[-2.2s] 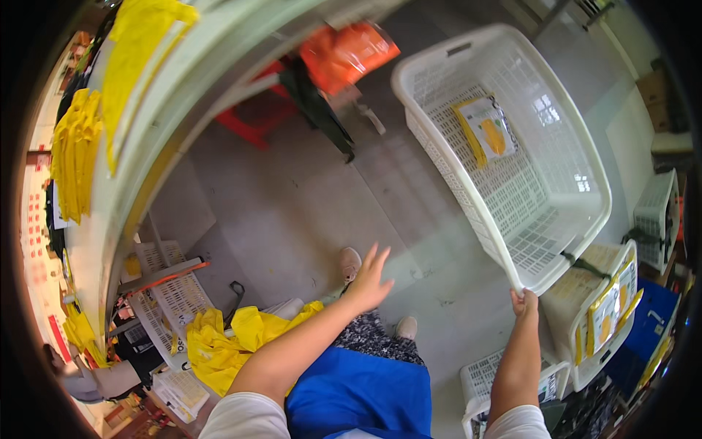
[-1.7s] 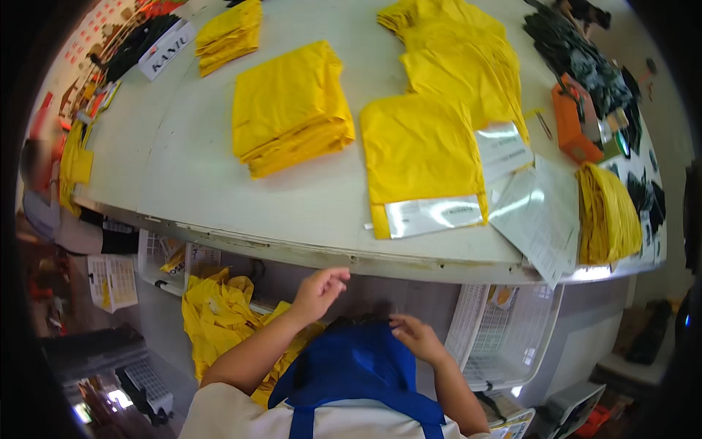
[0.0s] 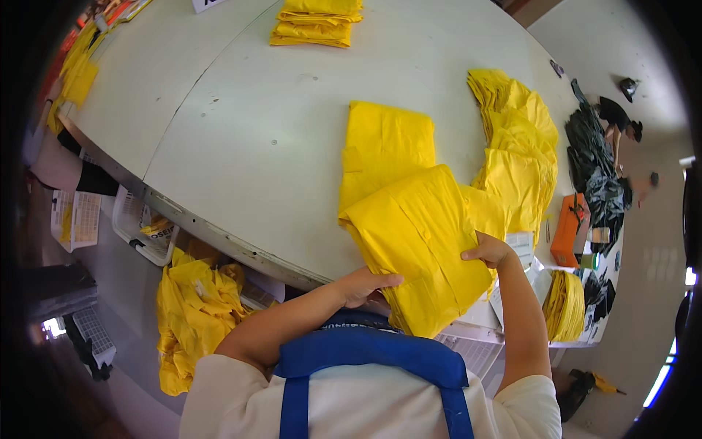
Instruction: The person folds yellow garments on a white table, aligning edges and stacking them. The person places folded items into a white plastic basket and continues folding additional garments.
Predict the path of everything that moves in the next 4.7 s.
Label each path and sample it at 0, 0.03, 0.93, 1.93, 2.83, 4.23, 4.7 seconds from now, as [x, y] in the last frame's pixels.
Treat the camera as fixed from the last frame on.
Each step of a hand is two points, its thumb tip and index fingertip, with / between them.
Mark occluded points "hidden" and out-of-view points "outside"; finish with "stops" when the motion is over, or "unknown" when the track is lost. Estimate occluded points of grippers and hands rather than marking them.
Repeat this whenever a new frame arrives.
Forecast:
folded yellow garment: [419, 250] [418, 254] [513, 300] [480, 302] [492, 304] [489, 297] [499, 306]
yellow Poseidon zip pouch: [483, 214] [483, 214] [472, 245] [499, 238] [519, 251] [530, 250] [532, 244]
left hand: [399, 281]/[406, 270] [401, 283]/[407, 273] [446, 285]/[455, 271] [461, 276]/[478, 268] [487, 296]/[474, 253] [484, 290]/[479, 284] [478, 301]/[487, 254]
right hand: [461, 255]/[449, 234] [461, 260]/[450, 238] [499, 322]/[528, 307] [475, 319]/[498, 293] [502, 298]/[500, 272] [506, 282]/[505, 265] [515, 286]/[504, 268]

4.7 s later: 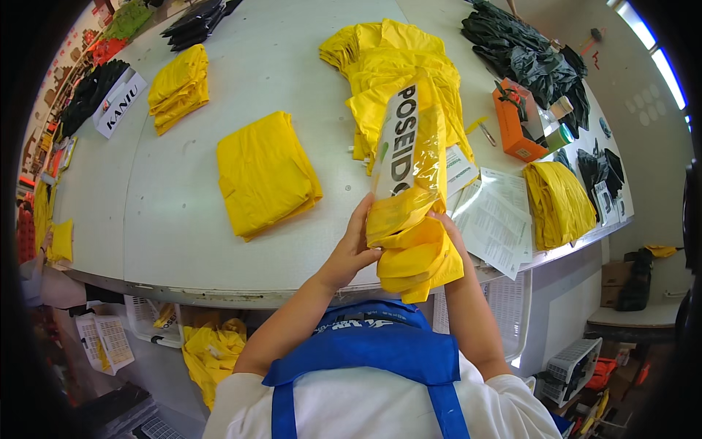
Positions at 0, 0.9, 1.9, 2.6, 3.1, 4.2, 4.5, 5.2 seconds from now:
folded yellow garment: [417, 241] [415, 229] [398, 274] [397, 279] [397, 288] [386, 286] stops
yellow Poseidon zip pouch: [411, 154] [427, 163] [397, 212] [387, 216] [387, 213] [387, 217] [386, 215] [383, 222]
left hand: [387, 248]/[368, 196] [374, 243]/[377, 228] [381, 272]/[388, 251] [379, 275]/[362, 243] [429, 249]/[430, 247] [380, 285]/[381, 260] [373, 285]/[371, 261] [351, 292]/[345, 259]
right hand: [429, 210]/[413, 198] [440, 204]/[434, 191] [401, 230]/[406, 202] [366, 244]/[370, 215] [395, 233]/[402, 207] [355, 232]/[355, 206] [366, 224]/[368, 199] [421, 232]/[431, 228]

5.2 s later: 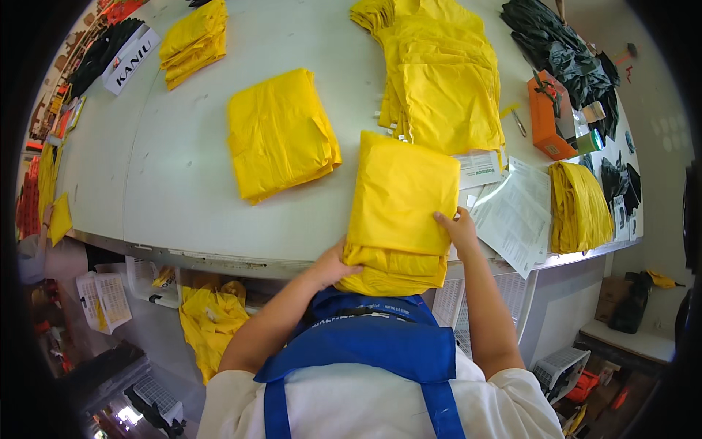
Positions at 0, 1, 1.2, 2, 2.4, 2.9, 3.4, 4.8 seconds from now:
folded yellow garment: [395, 269] [407, 224] [415, 221] [417, 243] [415, 243] [409, 249] stops
yellow Poseidon zip pouch: [403, 198] [433, 257] [437, 254] [441, 268] [440, 268] [445, 272] [448, 271] [441, 273]
left hand: [360, 269]/[358, 233] [392, 238]/[389, 213] [401, 239]/[398, 218] [402, 229]/[403, 226] [397, 230]/[401, 225] [406, 229]/[414, 228] [404, 230]/[406, 229] [402, 237]/[411, 230]
right hand: [440, 213]/[450, 210] [417, 220]/[420, 182] [431, 227]/[430, 189] [441, 251]/[432, 216] [443, 253]/[437, 220] [438, 249]/[431, 217] [440, 248]/[431, 218] [450, 261]/[448, 242]

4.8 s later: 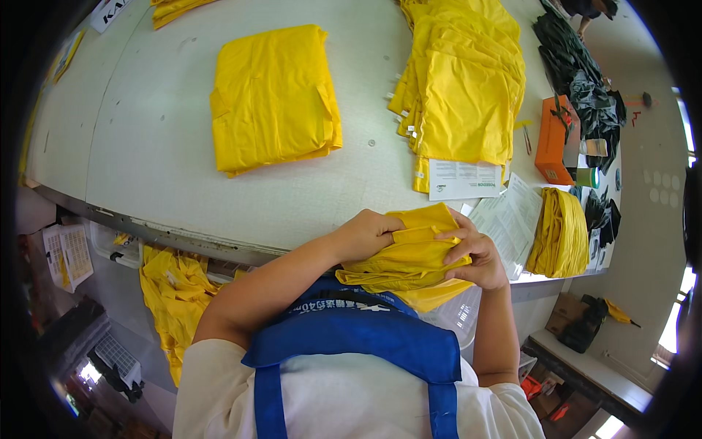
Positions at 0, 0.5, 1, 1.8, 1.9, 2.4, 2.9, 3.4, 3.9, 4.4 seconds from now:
folded yellow garment: [406, 259] [403, 252] [400, 246] [388, 242] [384, 245] [364, 236] [389, 218] [396, 200] [400, 186] hidden
yellow Poseidon zip pouch: [430, 290] [432, 284] [436, 279] [435, 265] [432, 263] [416, 246] [437, 227] [435, 219] [435, 216] [425, 209]
left hand: [393, 240]/[403, 234] [395, 237]/[400, 237] [396, 223]/[394, 213] [400, 196]/[398, 192] [399, 198]/[396, 196] [337, 215]/[335, 205] [357, 232]/[355, 222] [358, 230]/[353, 222] [364, 213]/[358, 199] [371, 212]/[369, 203]
right hand: [444, 282]/[446, 263] [435, 265]/[435, 223] [433, 248]/[434, 215] [409, 202]/[437, 179] [403, 200]/[430, 176] [394, 192]/[413, 176] [374, 242]/[377, 231] [369, 228]/[378, 195] [372, 232]/[372, 194] [367, 212]/[380, 177]

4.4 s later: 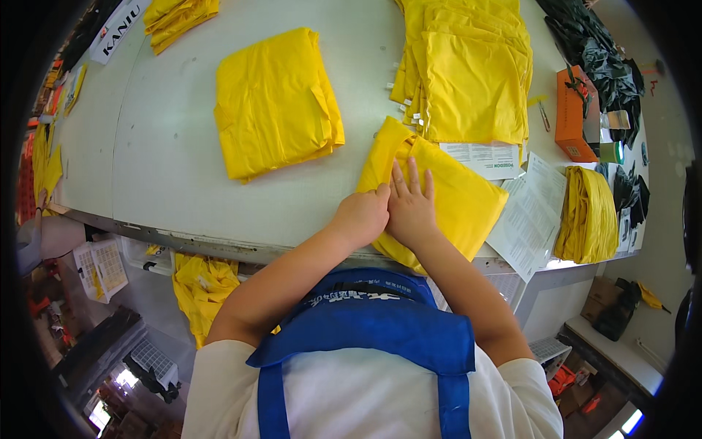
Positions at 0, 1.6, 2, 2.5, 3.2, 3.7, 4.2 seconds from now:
yellow Poseidon zip pouch: [439, 198] [435, 201] [423, 199] [411, 222] [486, 353] [518, 300] hidden
left hand: [383, 205]/[381, 196] [384, 193]/[383, 182] [368, 235]/[361, 234] [359, 264]/[351, 259] [443, 386]/[487, 372] [382, 218]/[401, 192] [232, 135]/[227, 132]
right hand: [381, 205]/[391, 168] [381, 233]/[380, 229] [372, 232]/[373, 230] [399, 153]/[404, 148] [486, 378]/[506, 367] [515, 333]/[515, 339] [471, 202]/[481, 188]

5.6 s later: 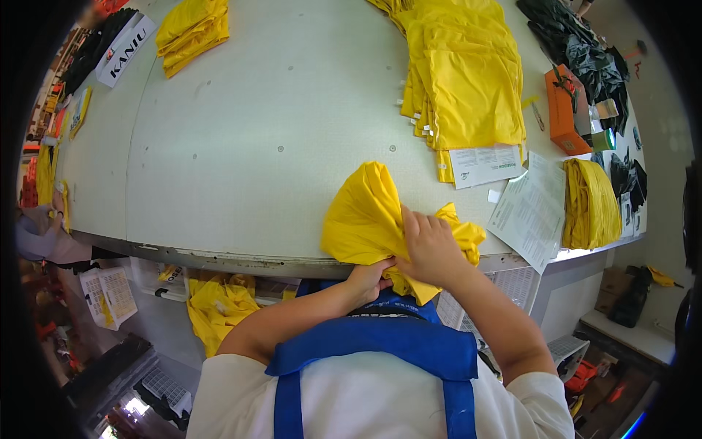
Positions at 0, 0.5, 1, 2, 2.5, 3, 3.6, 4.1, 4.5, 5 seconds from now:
folded yellow garment: [389, 230] [479, 218] [468, 211] [414, 251] [435, 229] [441, 211] [436, 214] [418, 218] [423, 219] [434, 219]
yellow Poseidon zip pouch: [476, 106] [476, 106] [400, 164] [387, 161] [417, 130] [447, 104] [449, 110] [427, 128] [419, 129] [433, 122]
left hand: [398, 257]/[398, 249] [421, 189]/[425, 179] [368, 229]/[355, 210] [374, 214]/[393, 190] [387, 241]/[385, 204] [393, 194]/[391, 174] [398, 199]/[395, 181] [382, 240]/[385, 220] [376, 227]/[377, 193] [399, 211]/[402, 186]
right hand: [404, 261]/[411, 210] [472, 250]/[506, 220] [472, 239]/[496, 202] [441, 272]/[431, 226] [439, 218]/[453, 177] [452, 192]/[462, 157] [453, 185]/[452, 162] [434, 179]/[438, 159] [433, 180]/[424, 170] [444, 180]/[434, 166]

